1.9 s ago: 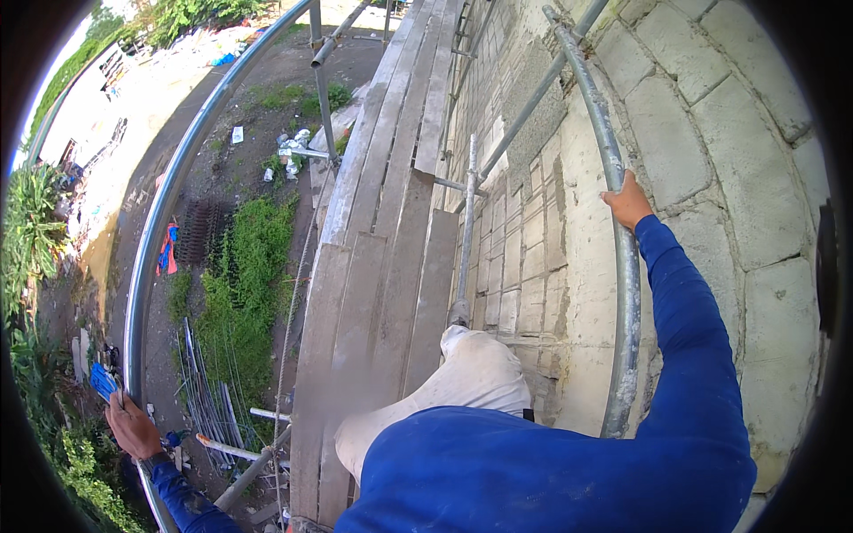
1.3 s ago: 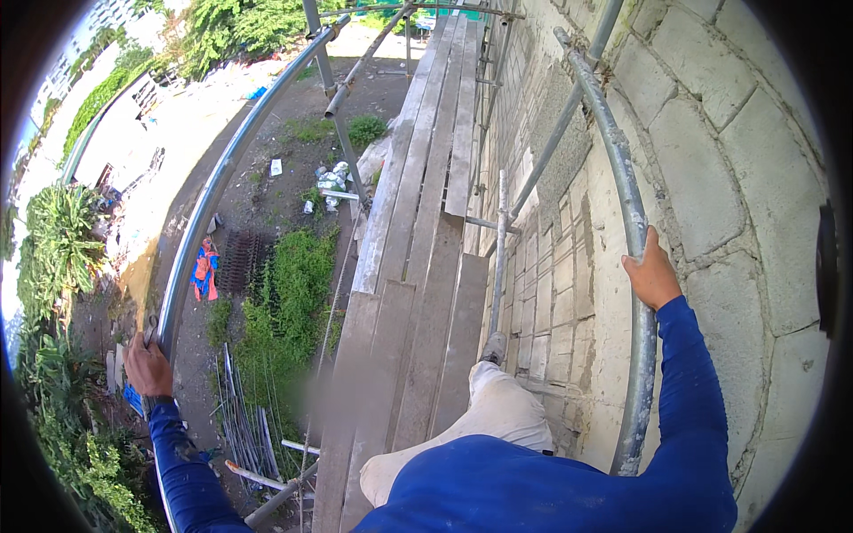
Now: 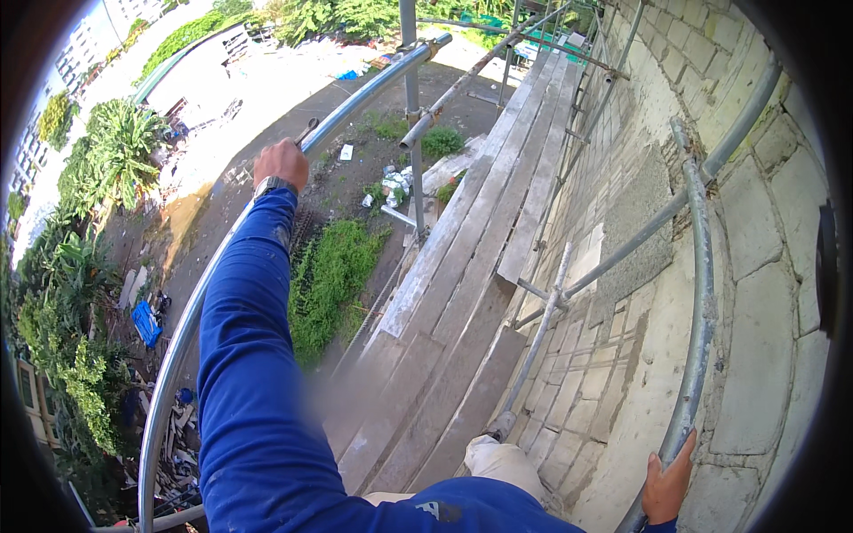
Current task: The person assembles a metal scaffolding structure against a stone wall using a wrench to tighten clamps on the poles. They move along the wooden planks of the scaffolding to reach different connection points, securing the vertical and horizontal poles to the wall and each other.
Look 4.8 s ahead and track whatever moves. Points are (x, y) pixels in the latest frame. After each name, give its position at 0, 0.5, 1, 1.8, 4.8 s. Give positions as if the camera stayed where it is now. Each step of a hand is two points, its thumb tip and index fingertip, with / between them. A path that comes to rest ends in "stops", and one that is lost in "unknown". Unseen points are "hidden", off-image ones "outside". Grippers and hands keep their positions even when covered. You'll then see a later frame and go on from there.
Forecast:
steel combination wrench: (303, 136) (288, 138) (259, 155) (225, 179) (473, 71)
left hand: (293, 150)/(293, 154) (285, 144)/(278, 151) (263, 156)/(253, 163) (236, 169)/(223, 183) (477, 66)/(470, 71)
right hand: (656, 462)/(696, 428) (732, 329)/(743, 320) (724, 137)/(743, 144) (739, 124)/(739, 131) unknown

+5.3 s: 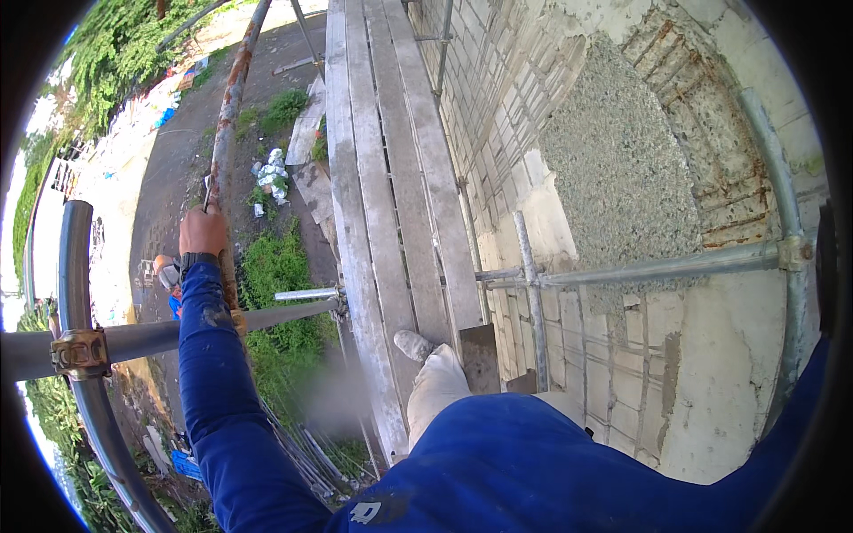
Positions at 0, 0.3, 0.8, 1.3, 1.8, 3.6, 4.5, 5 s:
steel combination wrench: (207, 203) (212, 207) (208, 198) (263, 82) (513, 166) (645, 128) (765, 201) (786, 210)
left hand: (213, 197)/(209, 213) (216, 199)/(214, 215) (214, 196)/(211, 208) (285, 95)/(268, 81) (510, 168)/(503, 170) (645, 135)/(659, 131) (763, 198)/(765, 203) (778, 204)/(781, 210)

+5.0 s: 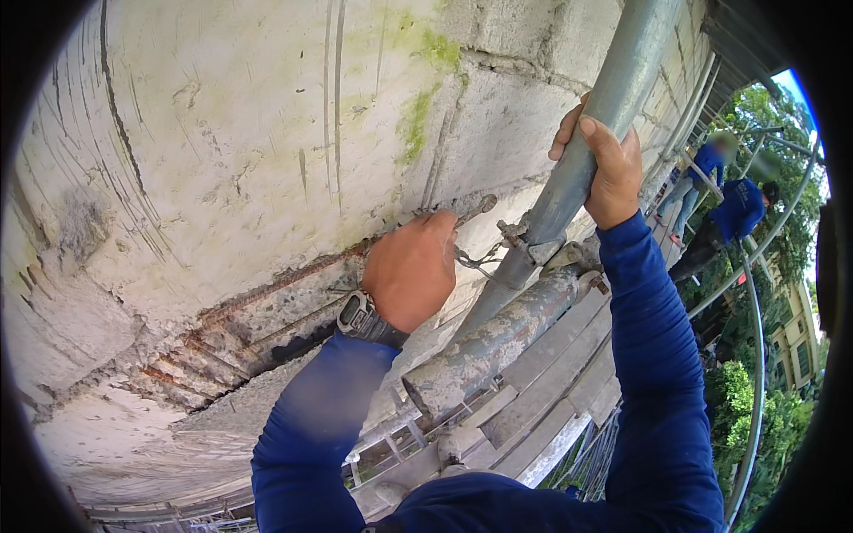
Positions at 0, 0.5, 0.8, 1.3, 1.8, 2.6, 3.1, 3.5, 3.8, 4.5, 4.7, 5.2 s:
steel combination wrench: (453, 221) (469, 233) (505, 232) (468, 237) (487, 228) (454, 231) (456, 240) (418, 243) (457, 243) (456, 258) stops
left hand: (451, 243)/(450, 230) (446, 247)/(448, 242) (473, 219)/(471, 217) (443, 255)/(452, 241) (450, 242)/(453, 237) (442, 243)/(452, 230) (428, 258)/(470, 228) (401, 270)/(427, 237) (443, 261)/(458, 239) (436, 279)/(443, 253) (445, 283)/(452, 258) (442, 286)/(453, 259)
right hand: (587, 117)/(578, 113) (586, 120)/(568, 114) (584, 123)/(568, 114) (572, 127)/(564, 99) (569, 130)/(562, 94) (552, 130)/(558, 76) (537, 133)/(546, 80) (539, 141)/(532, 91) (554, 146)/(549, 104) (591, 146)/(566, 118) (589, 146)/(567, 112) (586, 147)/(563, 109)

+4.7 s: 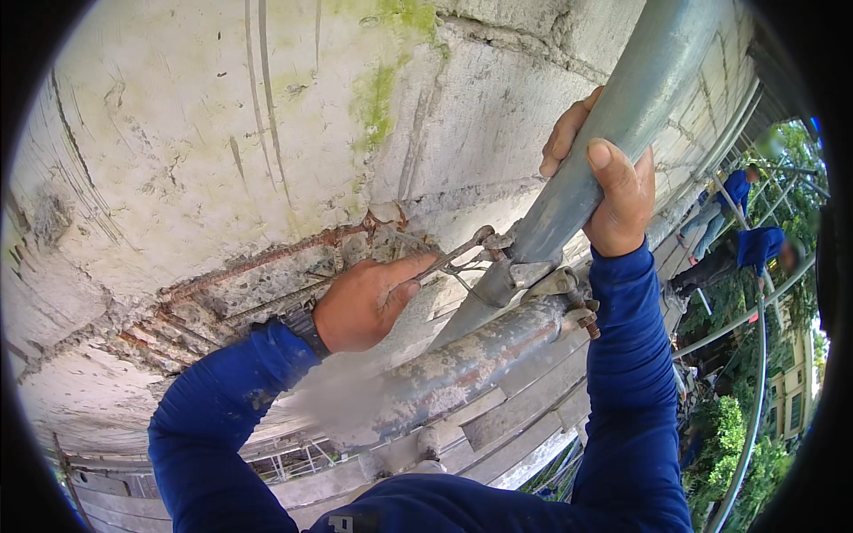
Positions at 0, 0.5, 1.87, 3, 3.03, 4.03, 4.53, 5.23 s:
steel combination wrench: (429, 270) (435, 265) (401, 190) (431, 204) (428, 251) stops
left hand: (415, 286)/(429, 258) (414, 287)/(432, 259) (405, 234)/(381, 238) (394, 238)/(383, 224) (393, 257)/(382, 246) (412, 286)/(405, 272) (405, 280)/(395, 263) (407, 286)/(392, 271)
right hand: (598, 145)/(579, 101) (593, 146)/(574, 97) (580, 145)/(575, 104) (576, 147)/(570, 106) (572, 145)/(566, 104) (619, 170)/(548, 128) (553, 248)/(506, 203) (556, 255)/(499, 216)

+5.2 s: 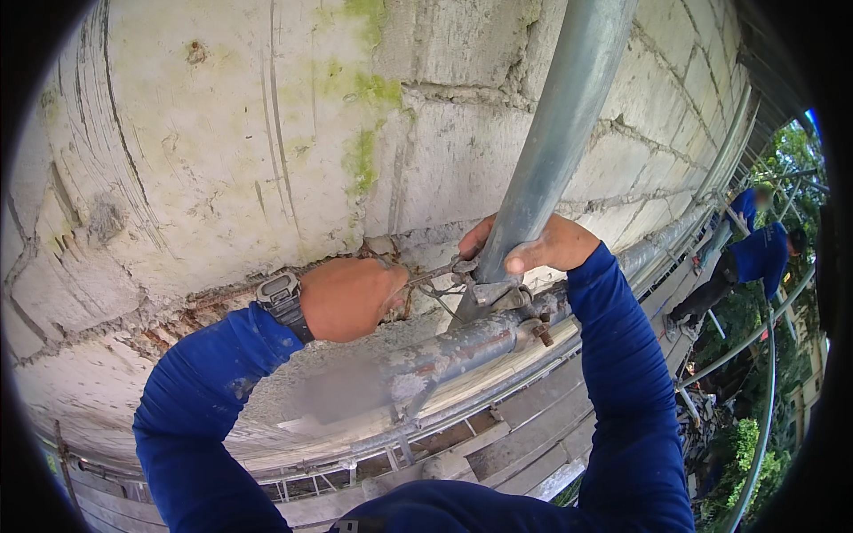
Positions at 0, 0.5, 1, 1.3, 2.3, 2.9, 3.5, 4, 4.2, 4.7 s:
steel combination wrench: (416, 280) (415, 279) (398, 286) (392, 288) (420, 266) (411, 225) (457, 196) (428, 210) (409, 232) (422, 284)
left hand: (395, 305)/(383, 293) (399, 304)/(389, 291) (376, 312)/(381, 294) (336, 316)/(369, 303) (388, 273)/(384, 281) (433, 221)/(440, 226) (479, 189)/(488, 199) (457, 188)/(440, 210) (427, 218)/(417, 233) (367, 301)/(401, 291)
right hand: (510, 274)/(471, 246) (507, 272)/(472, 248) (507, 278)/(474, 250) (521, 284)/(480, 249) (511, 284)/(470, 246) (507, 279)/(468, 239) (491, 266)/(463, 213) (493, 276)/(471, 245) (498, 281)/(466, 245) (521, 291)/(475, 250)

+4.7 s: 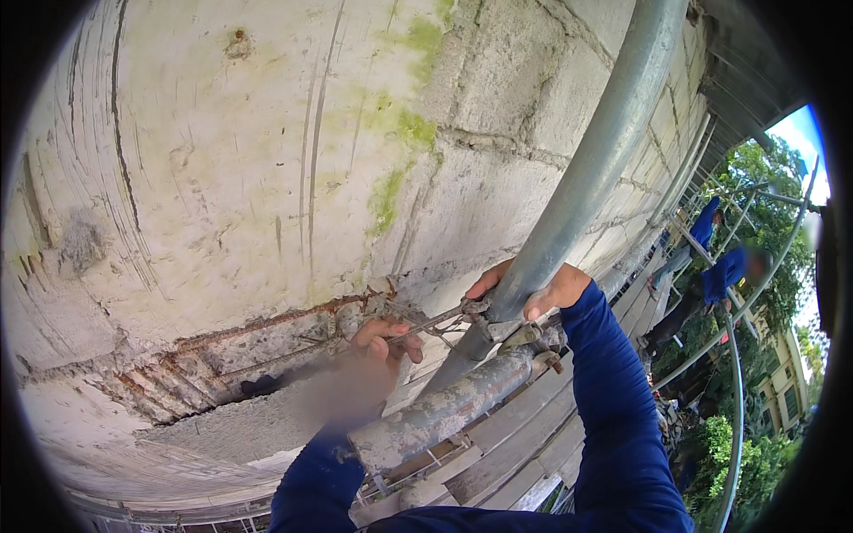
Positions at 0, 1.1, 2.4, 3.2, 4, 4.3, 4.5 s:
steel combination wrench: (426, 324) (420, 309) (409, 301) (464, 256) (477, 248) (494, 257) (490, 274)
left hand: (374, 343)/(403, 331) (437, 299)/(410, 311) (389, 301)/(403, 295) (478, 242)/(467, 258) (498, 216)/(498, 247) (510, 233)/(512, 251) (489, 269)/(497, 270)
right hand: (530, 328)/(477, 290) (511, 324)/(469, 284) (509, 322)/(471, 289) (504, 319)/(471, 282) (579, 187)/(549, 179) (539, 176)/(520, 190) (544, 183)/(528, 193)

